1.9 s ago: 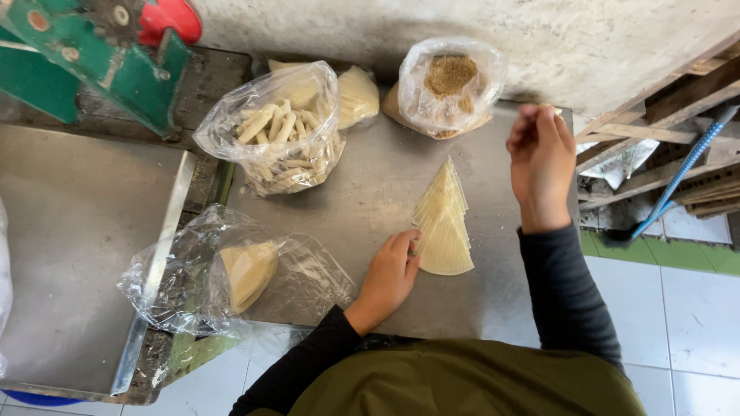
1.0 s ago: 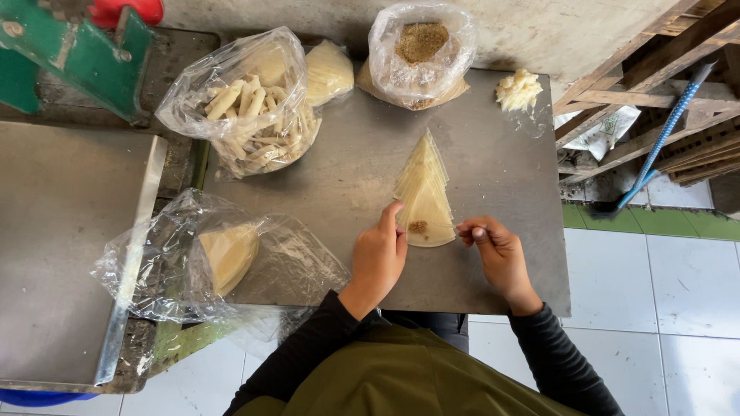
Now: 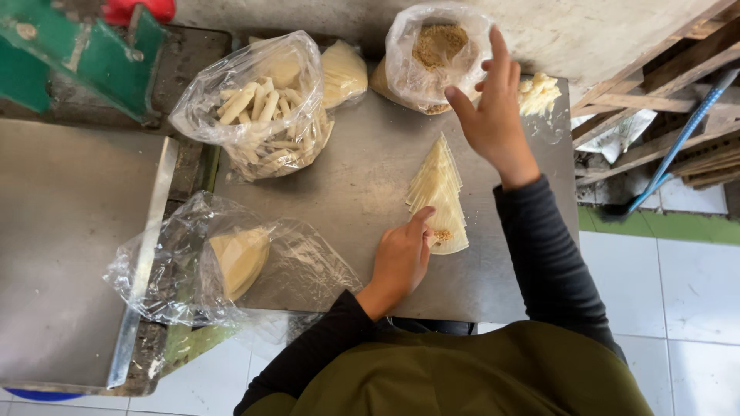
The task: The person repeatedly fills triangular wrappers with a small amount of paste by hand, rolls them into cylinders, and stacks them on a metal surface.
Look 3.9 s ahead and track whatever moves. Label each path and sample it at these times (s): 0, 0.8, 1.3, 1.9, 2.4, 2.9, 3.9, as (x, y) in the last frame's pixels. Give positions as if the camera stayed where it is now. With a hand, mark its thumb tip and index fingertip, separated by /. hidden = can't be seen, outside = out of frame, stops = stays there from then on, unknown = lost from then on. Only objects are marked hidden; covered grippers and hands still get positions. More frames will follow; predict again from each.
triangular pastry wrapper: (444, 222) (442, 220) (440, 215) (435, 213) (439, 215) (438, 216) (436, 208)
left hand: (425, 238)/(430, 209) (431, 236)/(435, 208) (429, 252)/(439, 218) (428, 226)/(434, 201) (433, 223)/(437, 207) (433, 225)/(437, 210) (435, 216)/(437, 200)
right hand: (459, 84)/(491, 33) (456, 246)/(462, 245) (444, 248)/(442, 231) (437, 226)/(446, 222) (443, 225)/(447, 223) (445, 229)/(445, 222) (445, 217)/(445, 209)

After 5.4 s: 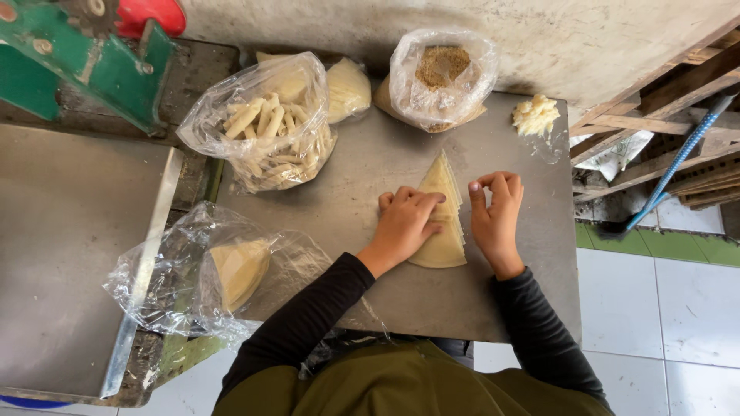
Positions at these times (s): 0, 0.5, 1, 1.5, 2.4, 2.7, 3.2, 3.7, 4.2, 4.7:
triangular pastry wrapper: hidden (437, 228) (444, 231) (377, 215) (377, 235) stops
small clear plastic spoon: hidden hidden hidden hidden (452, 67) (459, 75) (438, 148) (391, 236) (426, 242) hidden
left hand: (440, 229)/(441, 202) (311, 122)/(299, 97) (422, 248)/(425, 225) (354, 198)/(363, 200) (361, 248)/(351, 215) (356, 248)/(352, 218) (357, 248)/(348, 221) (357, 252)/(349, 223) (359, 250)/(351, 224) (367, 256)/(361, 225)
right hand: (471, 184)/(478, 185) (416, 278)/(422, 254) (468, 214)/(464, 211) (379, 222)/(378, 216) (467, 64)/(461, 63) (494, 67)/(480, 70) (484, 146)/(471, 149) (417, 230)/(407, 231) (445, 241)/(438, 243) (451, 122)/(476, 85)

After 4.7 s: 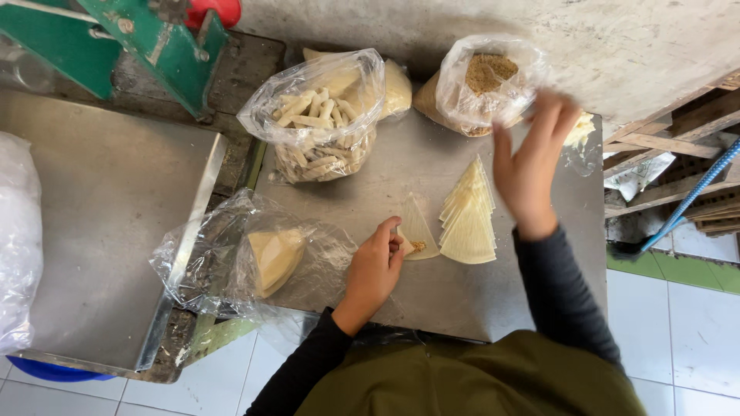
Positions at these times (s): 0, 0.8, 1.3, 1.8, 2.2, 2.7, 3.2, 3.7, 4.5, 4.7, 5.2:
left hand: (401, 251)/(397, 219) (407, 248)/(400, 218) (406, 247)/(400, 218) (405, 247)/(400, 217) (405, 248)/(401, 218) (405, 247)/(400, 218) (407, 247)/(402, 218) (408, 247)/(402, 219) (398, 258)/(410, 226) (405, 251)/(413, 230) (406, 239)/(409, 220)
right hand: (503, 123)/(536, 87) (442, 256)/(442, 248) (437, 254)/(441, 248) (441, 256)/(444, 243) (445, 253)/(447, 247) (447, 258)/(445, 245) (447, 253)/(443, 244) (441, 252)/(443, 248) (419, 249)/(414, 243) (416, 257)/(411, 248) (416, 240)/(418, 237)

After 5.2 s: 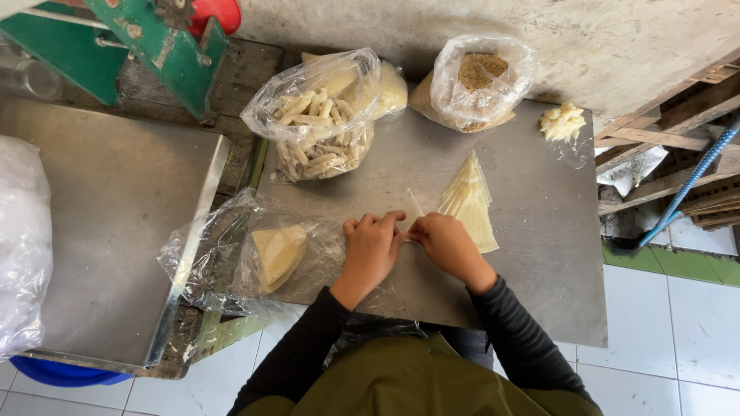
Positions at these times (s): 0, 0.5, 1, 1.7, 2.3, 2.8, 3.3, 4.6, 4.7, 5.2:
triangular pastry wrapper: (409, 224) (410, 228) (408, 225) (410, 219) (407, 217) (405, 163) (403, 159) hidden hidden hidden
left hand: (403, 235)/(404, 216) (409, 237)/(411, 219) (409, 236)/(407, 215) (404, 219)/(403, 206) (408, 216)/(403, 205) (398, 158)/(396, 133) (397, 165)/(393, 145) (379, 228)/(385, 206) (389, 230)/(381, 202) (390, 232)/(383, 205)
right hand: (413, 235)/(414, 233) (416, 238)/(418, 234) (416, 234)/(416, 229) (419, 219)/(420, 216) (418, 217)/(418, 214) (410, 158)/(423, 153) (467, 235)/(471, 215) (483, 134)/(509, 112) (499, 104)/(530, 80) (516, 72)/(503, 78)

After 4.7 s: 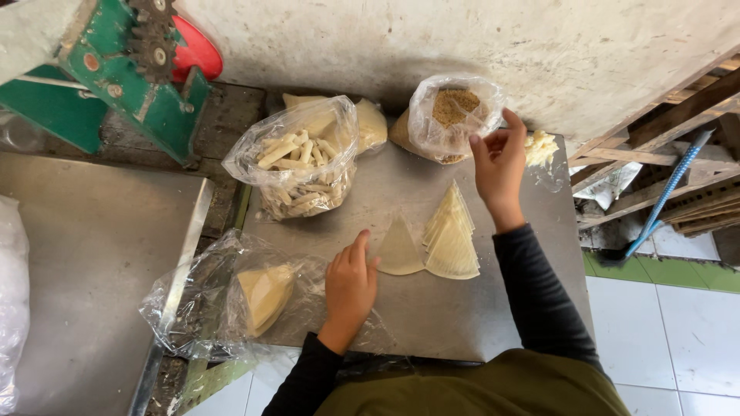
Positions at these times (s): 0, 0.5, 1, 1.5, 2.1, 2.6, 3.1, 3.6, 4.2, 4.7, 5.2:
small clear plastic spoon: hidden (463, 111) (478, 124) (413, 249) (429, 261) hidden hidden hidden hidden hidden hidden
left hand: (376, 262)/(367, 234) (378, 263)/(369, 236) (380, 262)/(367, 236) (378, 266)/(360, 238) (378, 266)/(363, 239) (380, 264)/(374, 236) (389, 268)/(380, 236) (389, 267)/(380, 235) (379, 271)/(385, 240) (386, 264)/(382, 242) (387, 256)/(387, 231)
right hand: (473, 136)/(501, 112) (487, 104)/(476, 110) (518, 125)/(502, 129) (439, 242)/(429, 244) (451, 263)/(442, 259) (451, 131)/(497, 94) (422, 272)/(416, 265) (407, 269)/(400, 260) (408, 270)/(393, 258) (397, 266)/(397, 261) (392, 257)/(400, 251)

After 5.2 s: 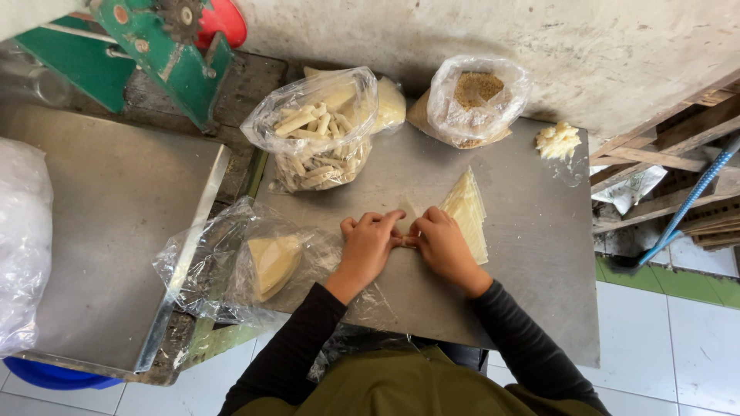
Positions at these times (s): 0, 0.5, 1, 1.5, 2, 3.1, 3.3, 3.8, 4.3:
triangular pastry wrapper: (406, 232) (408, 225) (411, 233) (410, 233) (406, 224) (438, 194) (428, 154) (292, 112) (292, 112)
triangular pastry wrapper: hidden hidden hidden hidden hidden (465, 234) (465, 234) (469, 219) (430, 200)
left hand: (401, 237)/(403, 212) (404, 235)/(400, 218) (403, 239)/(410, 224) (406, 232)/(404, 212) (398, 218)/(390, 195) (437, 187)/(435, 169) (422, 160)/(410, 124) (392, 181)/(382, 159) (369, 225)/(373, 222)
right hand: (406, 238)/(414, 233) (413, 232)/(419, 232) (415, 244)/(416, 236) (415, 236)/(419, 232) (415, 220)/(420, 209) (470, 261)/(475, 252) (448, 266)/(453, 254) (482, 232)/(482, 227) (426, 224)/(420, 215)

